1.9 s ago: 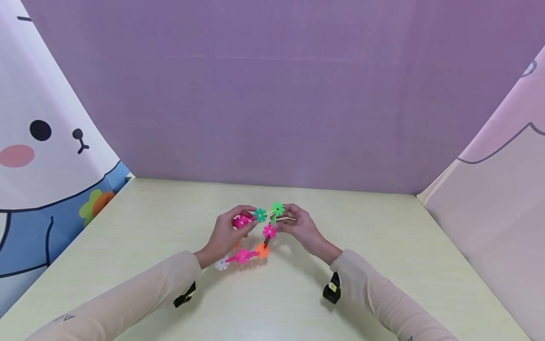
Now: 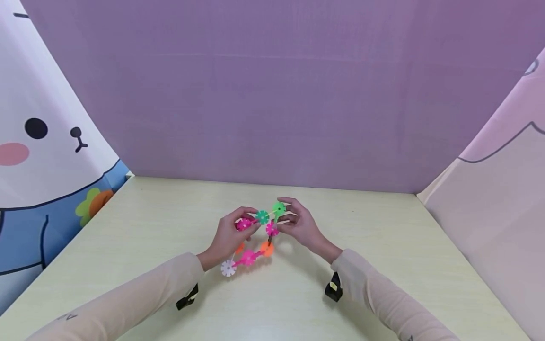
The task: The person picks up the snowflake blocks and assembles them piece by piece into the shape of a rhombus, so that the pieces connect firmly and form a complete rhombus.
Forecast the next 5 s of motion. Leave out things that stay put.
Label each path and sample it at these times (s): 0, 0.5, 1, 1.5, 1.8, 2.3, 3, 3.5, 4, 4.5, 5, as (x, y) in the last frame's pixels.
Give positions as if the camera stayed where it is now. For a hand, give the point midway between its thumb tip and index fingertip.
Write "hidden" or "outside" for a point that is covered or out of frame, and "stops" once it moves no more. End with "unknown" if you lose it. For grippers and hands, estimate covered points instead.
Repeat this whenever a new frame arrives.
colorful snowflake block rhombus: hidden (256, 239) (256, 239) (256, 239) (255, 239) (257, 240) (256, 234) (258, 230) (267, 226) (276, 222) (278, 225)

